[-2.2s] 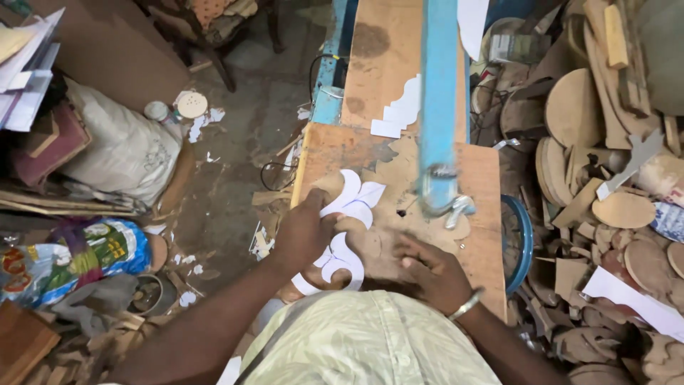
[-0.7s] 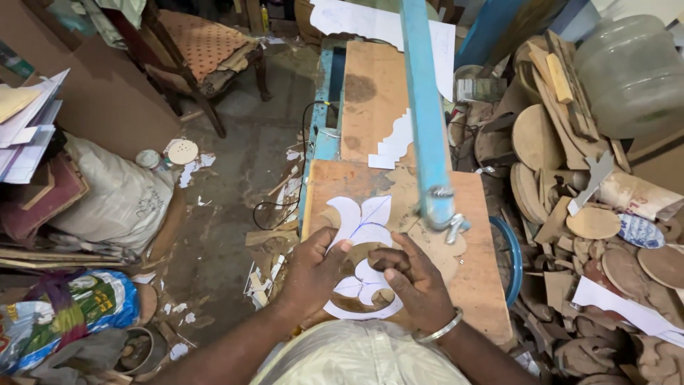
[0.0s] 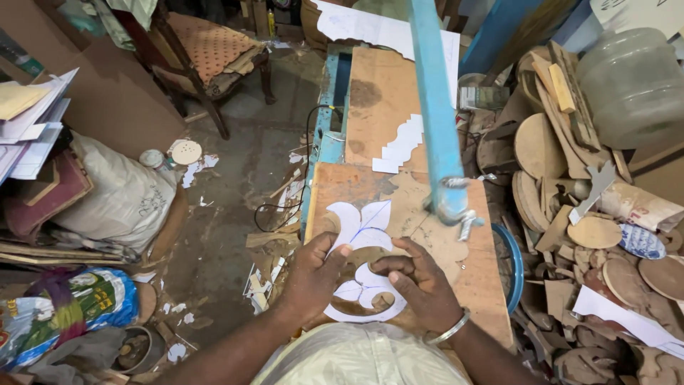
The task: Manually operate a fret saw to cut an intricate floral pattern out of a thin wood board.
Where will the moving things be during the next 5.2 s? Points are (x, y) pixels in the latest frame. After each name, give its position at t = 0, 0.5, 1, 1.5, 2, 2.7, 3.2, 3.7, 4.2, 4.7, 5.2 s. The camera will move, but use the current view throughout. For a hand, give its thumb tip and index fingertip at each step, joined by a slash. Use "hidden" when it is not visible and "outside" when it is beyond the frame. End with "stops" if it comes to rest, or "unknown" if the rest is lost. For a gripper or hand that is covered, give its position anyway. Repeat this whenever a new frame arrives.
white floral scroll wood cutout: (361, 260) (357, 260) (358, 262) (356, 259) (352, 261) (356, 259) (368, 244) (357, 263) (329, 299) (330, 308) (326, 305)
left hand: (349, 248)/(353, 251) (347, 247)/(349, 255) (353, 232)/(349, 209) (350, 222)/(350, 208) (335, 227)/(333, 210) (335, 248)/(320, 211) (354, 279)/(355, 266) (314, 287)/(315, 288) (294, 317)/(302, 315) stops
right hand: (392, 277)/(392, 242) (389, 286)/(380, 264) (395, 286)/(385, 276) (393, 281)/(382, 273) (391, 283)/(380, 277) (393, 281)/(382, 274) (405, 264)/(397, 248) (387, 298)/(380, 253) (371, 334)/(348, 279) (368, 334)/(351, 294) (403, 306)/(400, 281)

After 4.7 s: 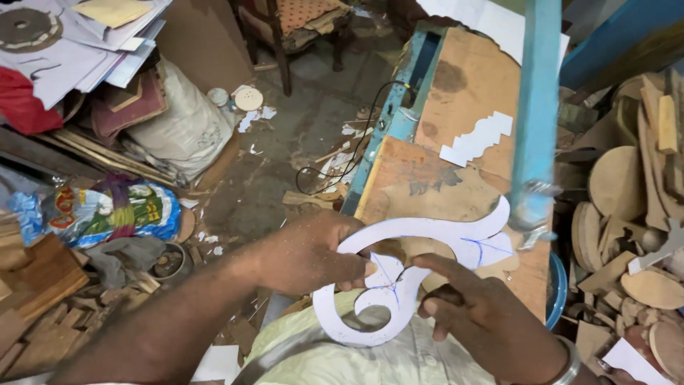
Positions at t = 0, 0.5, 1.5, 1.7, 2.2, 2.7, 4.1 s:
white floral scroll wood cutout: (402, 267) (398, 264) (417, 283) (418, 286) (421, 282) (420, 289) (399, 241)
left hand: (370, 270)/(374, 271) (366, 266)/(370, 270) (359, 318)/(387, 283) (346, 331)/(373, 310) (348, 344)/(383, 285) (351, 353)/(385, 281) (368, 213)/(372, 212)
right hand: (425, 305)/(412, 265) (459, 292)/(459, 268) (489, 292)/(485, 291) (491, 295)/(486, 297) (490, 299)/(483, 298) (490, 301)/(485, 300) (443, 288)/(443, 271)

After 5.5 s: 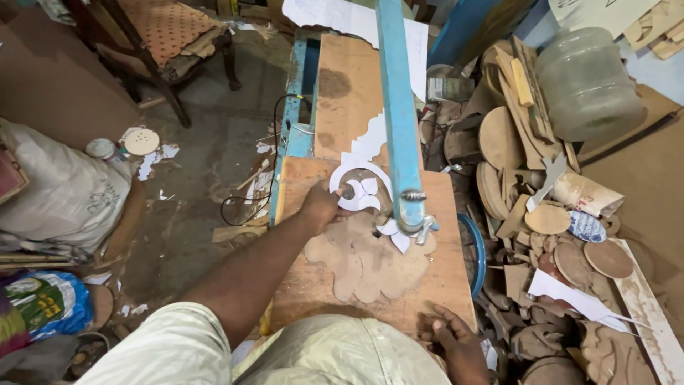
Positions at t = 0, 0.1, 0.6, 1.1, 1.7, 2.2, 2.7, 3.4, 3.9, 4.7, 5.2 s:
white floral scroll wood cutout: (370, 199) (372, 202) (373, 231) (354, 253) (349, 258) stops
left hand: (340, 190)/(345, 186) (343, 191)/(349, 187) (340, 207)/(348, 200) (354, 218)/(354, 196) (359, 253)/(361, 210) (354, 269)/(373, 222) (355, 268)/(379, 226) stops
right hand: (436, 322)/(434, 309) (435, 322)/(433, 309) (433, 329)/(429, 315) (416, 315)/(416, 297) (402, 302)/(408, 278) (373, 294)/(399, 249) (369, 296)/(399, 258) (369, 295)/(396, 260) (371, 294)/(399, 255) (369, 294)/(395, 259) (371, 292)/(399, 252)

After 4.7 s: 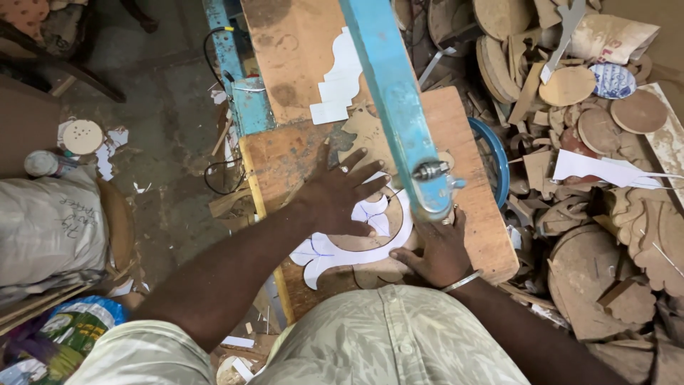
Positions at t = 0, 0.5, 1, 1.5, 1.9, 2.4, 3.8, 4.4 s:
left hand: (370, 235)/(384, 179) (372, 236)/(384, 177) (372, 238)/(381, 178) (373, 238)/(379, 177) (373, 238)/(377, 176) (379, 236)/(376, 177) (382, 236)/(370, 177) (378, 229)/(357, 175)
right hand: (392, 256)/(411, 208) (393, 254)/(415, 201) (395, 256)/(413, 201) (396, 253)/(408, 203) (397, 251)/(410, 200) (402, 250)/(414, 194) (407, 239)/(408, 190) (407, 231)/(410, 190)

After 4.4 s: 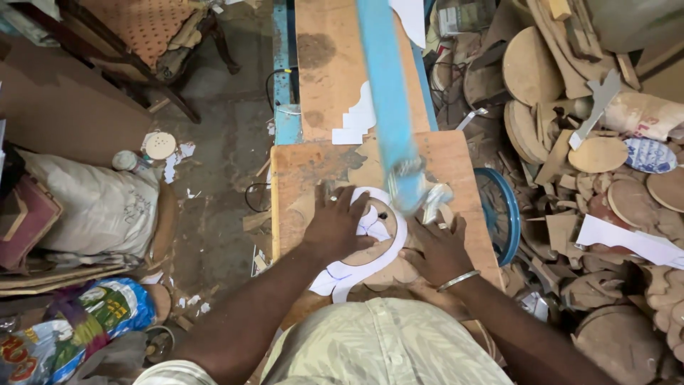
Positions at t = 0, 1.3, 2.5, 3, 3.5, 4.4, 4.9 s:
white floral scroll wood cutout: (363, 241) (366, 227) (381, 199) (407, 196) (469, 219) (484, 325) (473, 324)
left hand: (374, 244)/(363, 193) (374, 220)/(344, 195) (353, 211)/(346, 194) (357, 212)/(361, 186) (360, 244)/(364, 220) (440, 356)/(473, 305) (408, 349)/(446, 306)
right hand: (401, 253)/(409, 216) (393, 267)/(389, 240) (414, 215)/(413, 189) (430, 199)/(447, 195) (490, 226)/(503, 226) (538, 324)/(529, 305) (522, 320)/(512, 304)

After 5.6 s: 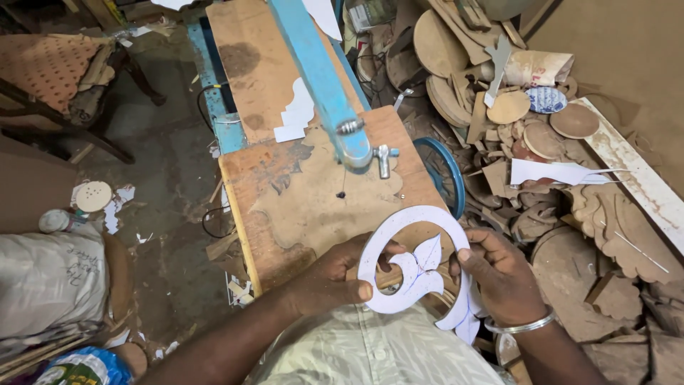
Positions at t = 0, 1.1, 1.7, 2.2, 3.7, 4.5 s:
white floral scroll wood cutout: (421, 266) (388, 270) (381, 262) (384, 257) (486, 233) (592, 358)
left hand: (368, 292)/(400, 254) (310, 235)/(396, 238) (331, 210)/(390, 227) (383, 262)/(396, 250) (273, 204)/(278, 214) (397, 250)/(393, 250)
right hand: (463, 252)/(453, 243) (429, 242)/(420, 232) (417, 231)/(404, 221) (419, 223)/(405, 212) (509, 262)/(514, 254) outside

